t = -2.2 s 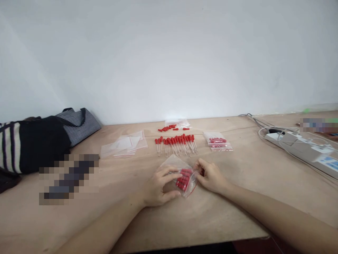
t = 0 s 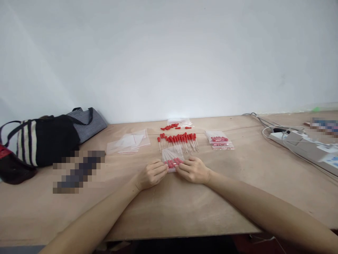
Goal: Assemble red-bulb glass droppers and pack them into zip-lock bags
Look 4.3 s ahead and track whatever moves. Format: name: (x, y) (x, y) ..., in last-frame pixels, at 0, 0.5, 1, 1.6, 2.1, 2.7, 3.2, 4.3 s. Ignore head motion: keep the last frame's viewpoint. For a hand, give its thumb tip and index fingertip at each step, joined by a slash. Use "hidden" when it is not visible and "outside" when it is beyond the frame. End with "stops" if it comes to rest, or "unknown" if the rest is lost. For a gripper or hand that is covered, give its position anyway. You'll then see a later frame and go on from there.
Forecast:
zip-lock bag of red droppers: (173, 159) (172, 159) (173, 159) (173, 159) (173, 161) (172, 162) (174, 167) (216, 133)
left hand: (167, 171)/(170, 172) (166, 171)/(170, 173) (166, 172)/(169, 173) (165, 171)/(168, 172) (167, 174)/(167, 178) (166, 173)/(166, 178) (172, 186)/(176, 190) (157, 154)/(158, 156)
right hand: (179, 170)/(179, 170) (172, 171)/(174, 173) (174, 169)/(174, 170) (178, 169)/(177, 169) (183, 170)/(181, 169) (185, 169)/(186, 171) (184, 169)/(190, 172) (223, 134)/(224, 132)

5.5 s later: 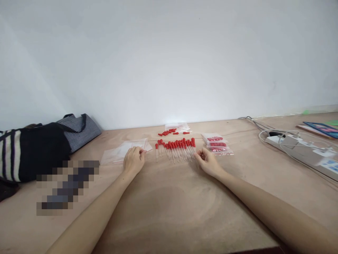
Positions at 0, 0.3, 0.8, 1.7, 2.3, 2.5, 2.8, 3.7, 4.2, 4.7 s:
clear zip-lock bag: (134, 150) (151, 184) (163, 185) (166, 180) (166, 180) (166, 180) (166, 180) (165, 179) (168, 179) (172, 176)
red-bulb glass dropper: (200, 157) (202, 162) (206, 166) (199, 172) (194, 164) (195, 165) (194, 165) (194, 168) (184, 176) (180, 180)
left hand: (144, 152)/(144, 155) (166, 177)/(165, 178) (184, 195)/(178, 169) (187, 194)/(185, 170) (185, 193)/(182, 174) (185, 193)/(181, 174) (185, 194)/(181, 176) (184, 190)/(181, 167) (186, 188)/(186, 168) (183, 188)/(184, 169)
right hand: (195, 154)/(198, 156) (198, 166)/(202, 154) (202, 154)/(202, 164) (194, 157)/(195, 167) (198, 155)/(198, 153) (197, 156)/(199, 154) (197, 155)/(200, 155) (194, 162)/(199, 161) (188, 179)/(188, 176) (188, 179)/(189, 173)

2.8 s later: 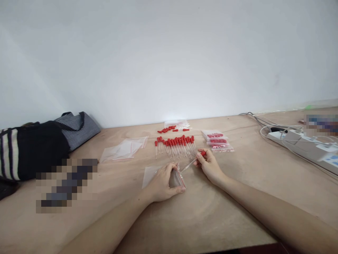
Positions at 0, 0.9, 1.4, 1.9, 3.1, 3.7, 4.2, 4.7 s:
clear zip-lock bag: (164, 177) (162, 177) (166, 176) (169, 174) (174, 172) stops
red-bulb glass dropper: (193, 162) (193, 165) (183, 173) (179, 177) (174, 179) stops
red-bulb glass dropper: hidden hidden hidden hidden (194, 145) (192, 145) (201, 147) (201, 160)
left hand: (184, 191)/(180, 173) (183, 187)/(180, 165) (185, 185)/(184, 165) (181, 185)/(182, 166) (171, 181)/(175, 178) (172, 183)/(171, 185) (173, 181)/(172, 186) (173, 181)/(171, 185)
right hand: (196, 152)/(199, 152) (193, 159)/(198, 158) (187, 176)/(186, 173) (187, 177)/(188, 171) (191, 157)/(190, 154) (181, 137)/(184, 138) (206, 134)/(207, 135) (208, 147)/(209, 148)

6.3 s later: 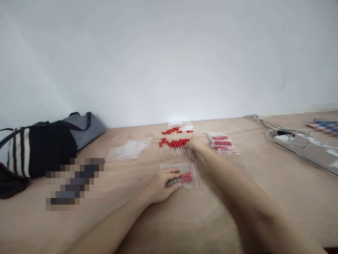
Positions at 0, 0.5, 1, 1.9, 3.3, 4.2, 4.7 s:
red-bulb glass dropper: (190, 149) (203, 146) (212, 161) (187, 181) (182, 183) (182, 183) hidden
red-bulb glass dropper: hidden hidden hidden (199, 147) (199, 147) (206, 158) (186, 167)
right hand: (187, 147)/(187, 145) (200, 145)/(201, 136) (209, 156)/(213, 144) (199, 182)/(199, 179) (195, 140)/(197, 139) (213, 148)/(213, 150) (194, 161)/(198, 162)

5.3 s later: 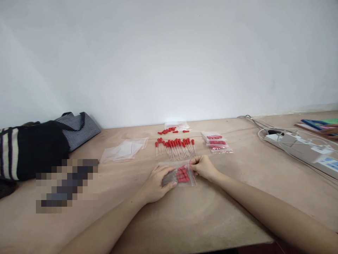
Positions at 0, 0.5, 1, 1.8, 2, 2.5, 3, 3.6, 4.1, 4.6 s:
red-bulb glass dropper: (194, 148) (194, 148) (195, 145) (195, 161) (188, 164) (181, 167) (177, 169) (178, 168) hidden hidden
left hand: (175, 183)/(177, 170) (175, 185)/(178, 172) (174, 185)/(177, 173) (175, 184)/(177, 172) (175, 184)/(178, 173) (175, 184)/(179, 172) (175, 185)/(180, 172) (174, 184)/(179, 175) (175, 184)/(179, 178) (174, 182)/(178, 180)
right hand: (184, 167)/(188, 169) (197, 151)/(197, 151) (192, 139)/(193, 137) (202, 155)/(205, 156) (197, 160)/(199, 158) (188, 161)/(191, 163) (186, 169)/(182, 161) (187, 169)/(183, 165) (184, 170)/(185, 165) (185, 171)/(190, 168)

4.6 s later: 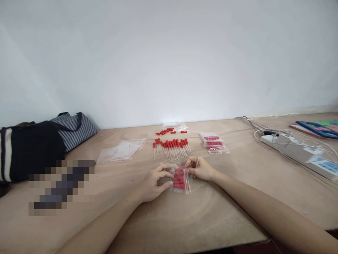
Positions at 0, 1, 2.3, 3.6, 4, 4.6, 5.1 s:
clear zip-lock bag: (174, 179) (171, 180) (162, 164) stops
left hand: (172, 183)/(175, 181) (159, 170)/(163, 168) (152, 178)/(155, 180) (158, 175)/(160, 176) (153, 178)/(156, 178) (157, 177)/(160, 177) (155, 179)/(154, 180)
right hand: (182, 171)/(187, 168) (191, 186)/(181, 179) (172, 174)/(175, 175) (161, 176)/(164, 177) (171, 172)/(171, 173) (163, 176)/(165, 179) (176, 172)/(176, 173)

